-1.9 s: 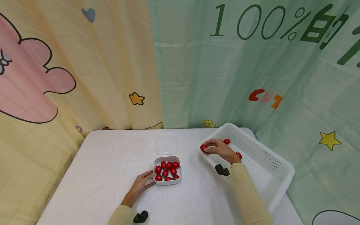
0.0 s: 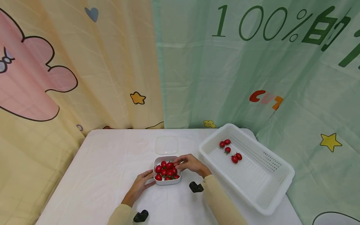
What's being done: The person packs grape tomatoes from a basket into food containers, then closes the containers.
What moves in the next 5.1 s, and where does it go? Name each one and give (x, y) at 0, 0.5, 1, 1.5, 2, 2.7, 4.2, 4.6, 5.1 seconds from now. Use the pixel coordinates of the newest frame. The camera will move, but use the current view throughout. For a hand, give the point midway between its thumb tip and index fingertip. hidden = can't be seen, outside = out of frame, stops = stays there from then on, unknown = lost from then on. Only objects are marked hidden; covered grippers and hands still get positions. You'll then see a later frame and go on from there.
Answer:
red grape tomato: (235, 159) (235, 159) (235, 159) (235, 159) (235, 159) (235, 159) (225, 163) (221, 165) (220, 166)
right hand: (174, 166) (184, 157) (200, 148) (213, 146) (222, 146) (233, 150) (224, 160) (220, 161) (217, 164)

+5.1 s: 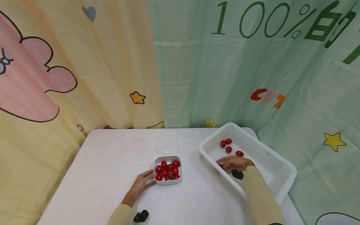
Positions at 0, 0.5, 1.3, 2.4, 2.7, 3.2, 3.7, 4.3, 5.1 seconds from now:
red grape tomato: (221, 166) (220, 164) (218, 159) (200, 158) (192, 159) (183, 161) (178, 163) (177, 165) (177, 165)
right hand: (218, 164) (218, 164) (217, 160) (198, 158) (190, 159) (181, 161) (176, 163) (181, 160) (205, 146)

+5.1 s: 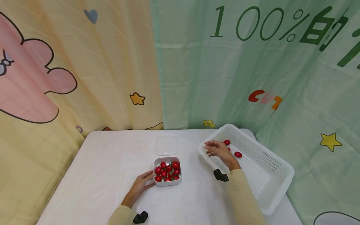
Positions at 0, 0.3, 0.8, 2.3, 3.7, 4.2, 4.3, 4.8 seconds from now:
red grape tomato: (229, 149) hidden hidden (218, 155) (210, 156) (209, 154) stops
right hand: (204, 147) (212, 144) (223, 144) (219, 154) (208, 157) (207, 155) stops

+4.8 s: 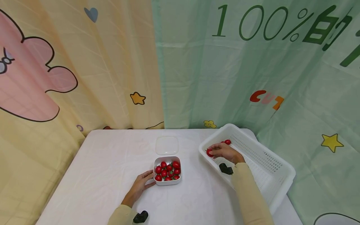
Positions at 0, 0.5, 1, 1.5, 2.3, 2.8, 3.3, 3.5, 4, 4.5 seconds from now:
red grape tomato: (210, 153) (203, 151) (192, 151) (180, 154) (172, 158) (167, 162) stops
right hand: (207, 153) (201, 150) (189, 149) (177, 152) (169, 157) (179, 152) (195, 145) (202, 143) (217, 140) (225, 140)

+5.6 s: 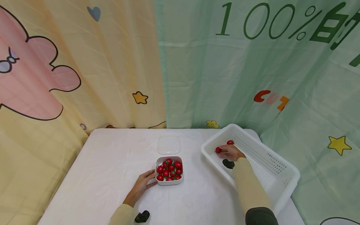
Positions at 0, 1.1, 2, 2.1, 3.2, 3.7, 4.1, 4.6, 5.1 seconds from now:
red grape tomato: (218, 150) (212, 154) (212, 152) (211, 152) (186, 162) (176, 166) (171, 167) stops
right hand: (217, 149) (210, 155) (211, 152) (210, 152) (184, 161) (172, 166) (168, 169) (171, 166) (186, 155)

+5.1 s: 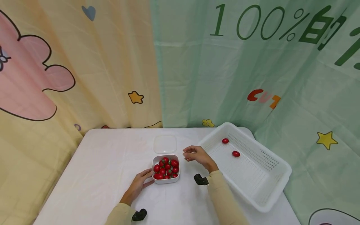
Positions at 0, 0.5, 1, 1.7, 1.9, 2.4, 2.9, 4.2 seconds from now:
red grape tomato: (236, 154) (236, 154) (236, 154) (236, 154) (236, 154) (236, 154) (232, 156) (216, 161)
right hand: (182, 153) (198, 146) (214, 144) (230, 145) (233, 146) (237, 151) (233, 155) (214, 160)

